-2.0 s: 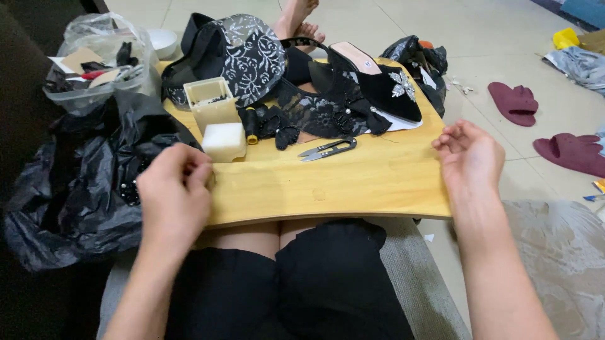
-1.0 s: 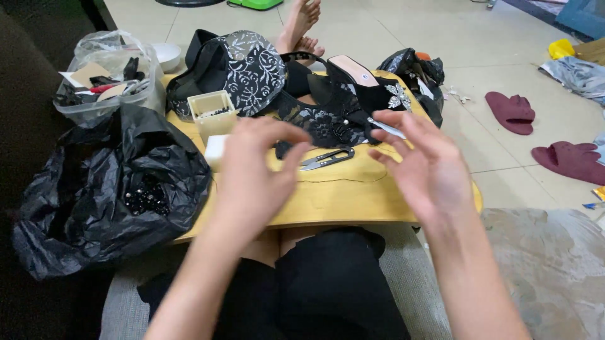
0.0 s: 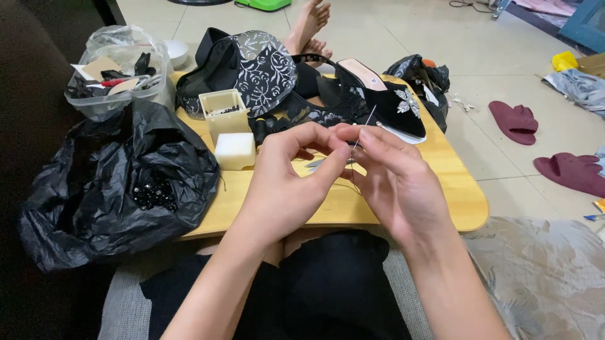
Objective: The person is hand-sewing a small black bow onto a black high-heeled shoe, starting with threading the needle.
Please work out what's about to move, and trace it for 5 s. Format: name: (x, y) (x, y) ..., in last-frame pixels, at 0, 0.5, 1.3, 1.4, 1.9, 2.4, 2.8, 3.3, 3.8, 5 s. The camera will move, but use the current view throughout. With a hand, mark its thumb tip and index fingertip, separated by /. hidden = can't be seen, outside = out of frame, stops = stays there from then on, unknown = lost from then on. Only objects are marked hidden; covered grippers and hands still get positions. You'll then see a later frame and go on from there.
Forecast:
sewing needle: (365, 127) (364, 128) (398, 117) (406, 114) (414, 112) (431, 109) (445, 106) (462, 103) (461, 105) (440, 110)
length of black thread: (351, 174) (350, 180) (345, 141) (340, 136) (326, 124) (302, 116) (281, 112) (291, 117) (302, 127) (388, 151)
left hand: (345, 153)/(346, 159) (346, 161)/(347, 161) (271, 132)/(284, 132) (257, 130)/(261, 125) (225, 127)/(220, 133) (148, 115)/(145, 115) (82, 103)/(87, 104) (138, 116)/(146, 99) (134, 131)/(126, 125) (366, 156)/(361, 184)
right hand: (367, 135)/(341, 133) (366, 138)/(341, 136) (395, 132)/(383, 136) (402, 131)/(396, 132) (410, 124)/(402, 125) (427, 118)/(415, 120) (442, 113)/(433, 118) (457, 113)/(453, 110) (449, 117)/(445, 114) (430, 124)/(417, 126)

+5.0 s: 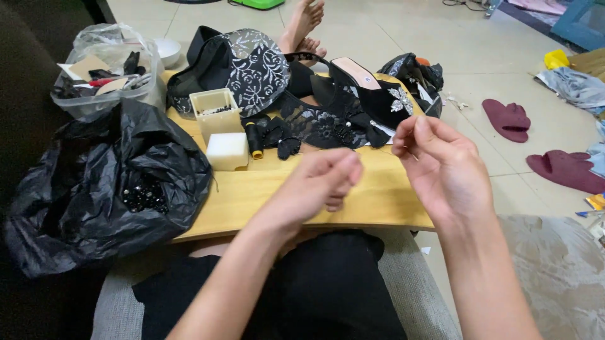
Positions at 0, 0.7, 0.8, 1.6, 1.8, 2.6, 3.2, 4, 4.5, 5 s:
white foam block: (228, 151) (228, 151) (228, 151) (228, 151) (228, 151) (233, 157) (216, 145) (148, 125) (163, 134) (153, 136)
sewing needle: (429, 109) hidden hidden (324, 132) hidden hidden hidden hidden hidden hidden
length of black thread: (378, 151) (356, 181) (351, 202) (323, 190) (294, 193) (270, 180) (267, 162) (259, 126) (252, 178) (283, 173)
left hand: (356, 157)/(351, 185) (356, 185)/(341, 156) (347, 187)/(343, 183) (275, 171)/(271, 178) (273, 191)/(270, 195) (259, 176)/(267, 188) (225, 135)/(236, 133) (93, 126)/(116, 129) (165, 153)/(147, 118) (272, 178)/(277, 194)
right hand: (420, 123)/(406, 125) (387, 113)/(381, 114) (396, 115)/(391, 111) (335, 136)/(329, 132) (253, 132)/(252, 139) (266, 165)/(265, 155) (284, 171)/(277, 179) (336, 116)/(332, 132) (286, 175)/(287, 182) (290, 167)/(286, 181)

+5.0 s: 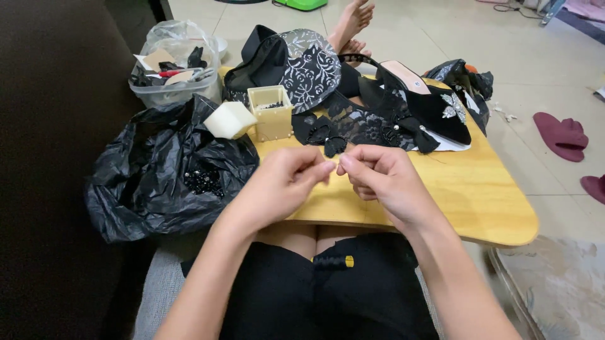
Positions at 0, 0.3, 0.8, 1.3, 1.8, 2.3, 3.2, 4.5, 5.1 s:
length of black thread: (337, 165) (303, 158) (265, 149) (276, 147) (275, 141) (258, 143) (295, 172) (282, 172) (314, 186)
left hand: (326, 169)/(328, 184) (263, 136)/(261, 163) (167, 129)/(180, 160) (145, 145)/(154, 163) (173, 134)/(180, 148) (245, 139)/(243, 149) (141, 159)/(136, 156) (240, 168)/(239, 164) (309, 195)/(315, 187)
right hand: (343, 160)/(338, 173) (343, 166)/(340, 181) (369, 157)/(367, 172) (423, 145)/(417, 147) (398, 153)/(408, 140) (269, 152)/(259, 160) (326, 170)/(319, 176) (319, 180)/(312, 180) (318, 183)/(308, 187)

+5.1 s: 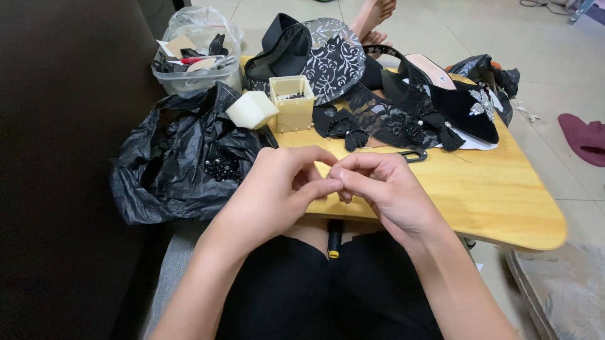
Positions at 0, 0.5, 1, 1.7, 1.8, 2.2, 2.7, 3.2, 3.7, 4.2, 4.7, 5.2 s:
black thread snips: (410, 156) (394, 158) (379, 147) (366, 178) (363, 177) (364, 178) (364, 180) (310, 227) (303, 220) (304, 220) (370, 160) (358, 162)
black thread spool with yellow core: (335, 238) (335, 238) (335, 238) (335, 238) (335, 238) (335, 238) (335, 238) (335, 238) (335, 238) (335, 238) (335, 238) (340, 219)
length of black thread: (335, 179) (293, 186) (294, 188) (297, 176) (309, 183) (319, 188) (316, 189) (289, 186) (288, 185) (289, 190) (272, 182) (279, 179)
left hand: (330, 188)/(336, 180) (289, 170)/(291, 172) (282, 170)/(282, 171) (222, 155)/(227, 152) (229, 172)/(237, 144) (312, 195)/(316, 185) (302, 194)/(303, 197) (280, 185)/(284, 187) (276, 188)/(280, 190) (277, 192)/(283, 198) (265, 180)/(272, 182) (270, 177)/(277, 180)
right hand: (338, 176)/(328, 180) (386, 163)/(387, 144) (375, 142)/(372, 149) (325, 188)/(321, 193) (322, 189)/(319, 193) (326, 188)/(320, 193) (325, 187)/(320, 193) (305, 189)/(294, 222) (301, 181)/(289, 210) (302, 180)/(296, 209) (366, 168)/(367, 149) (339, 245)/(337, 239)

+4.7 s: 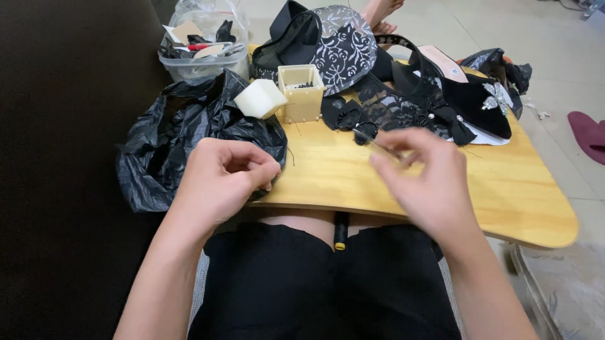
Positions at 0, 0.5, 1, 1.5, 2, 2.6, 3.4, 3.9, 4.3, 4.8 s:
white foam block: (260, 98) (260, 98) (260, 98) (260, 98) (260, 98) (260, 98) (260, 98) (260, 98) (300, 115) (392, 173)
black thread spool with yellow core: (341, 230) (348, 213) (318, 167) (259, 110) (191, 45) stops
length of black thread: (280, 172) (287, 169) hidden hidden hidden hidden (309, 184) (306, 165) (332, 141) (277, 129)
left hand: (272, 169)/(279, 172) (277, 167)/(284, 170) (260, 128)/(264, 129) (254, 124)/(260, 122) (169, 72)/(173, 58) (206, 84)/(214, 77) (301, 194)/(302, 195) (291, 181)/(298, 185) (140, 97)/(145, 96) (110, 118)/(114, 119)
right hand: (377, 160)/(378, 141) (345, 239)/(343, 232) (336, 180)/(314, 165) (244, 32)/outside (307, 143)/(305, 154) (221, 164)/(221, 175) (318, 182)/(317, 203) (323, 189)/(326, 211) (387, 161)/(379, 174) (431, 117)/(425, 128)

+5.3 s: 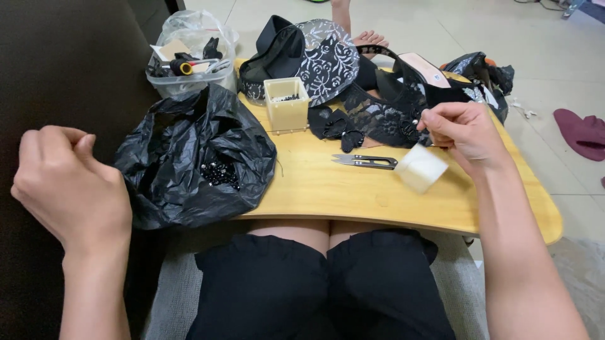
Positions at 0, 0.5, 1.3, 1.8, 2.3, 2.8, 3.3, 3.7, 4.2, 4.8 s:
white foam block: (421, 168) (427, 164) (432, 163) (421, 159) (362, 150) (366, 141) (363, 144) (365, 139) (373, 154) (373, 154)
length of black thread: (274, 134) (284, 141) (309, 140) (302, 140) (353, 142) (294, 169) (298, 167) (386, 117) (349, 191) (314, 185)
left hand: (66, 145)/(79, 148) (70, 143)/(76, 143) (125, 114)/(122, 110) (124, 102)/(126, 106) (349, 142)/(348, 145) (369, 157)/(364, 160) (366, 162)/(358, 168) (345, 136)/(348, 134) (365, 144)/(370, 142) (276, 126)/(283, 119)
right hand: (427, 116)/(424, 126) (429, 125)/(427, 130) (467, 102)/(457, 114) (452, 96)/(452, 99) (364, 81)/(354, 100) (397, 72)/(377, 89) (435, 52)/(418, 75) (432, 91)/(425, 102) (362, 115)/(353, 121) (371, 145)/(364, 162)

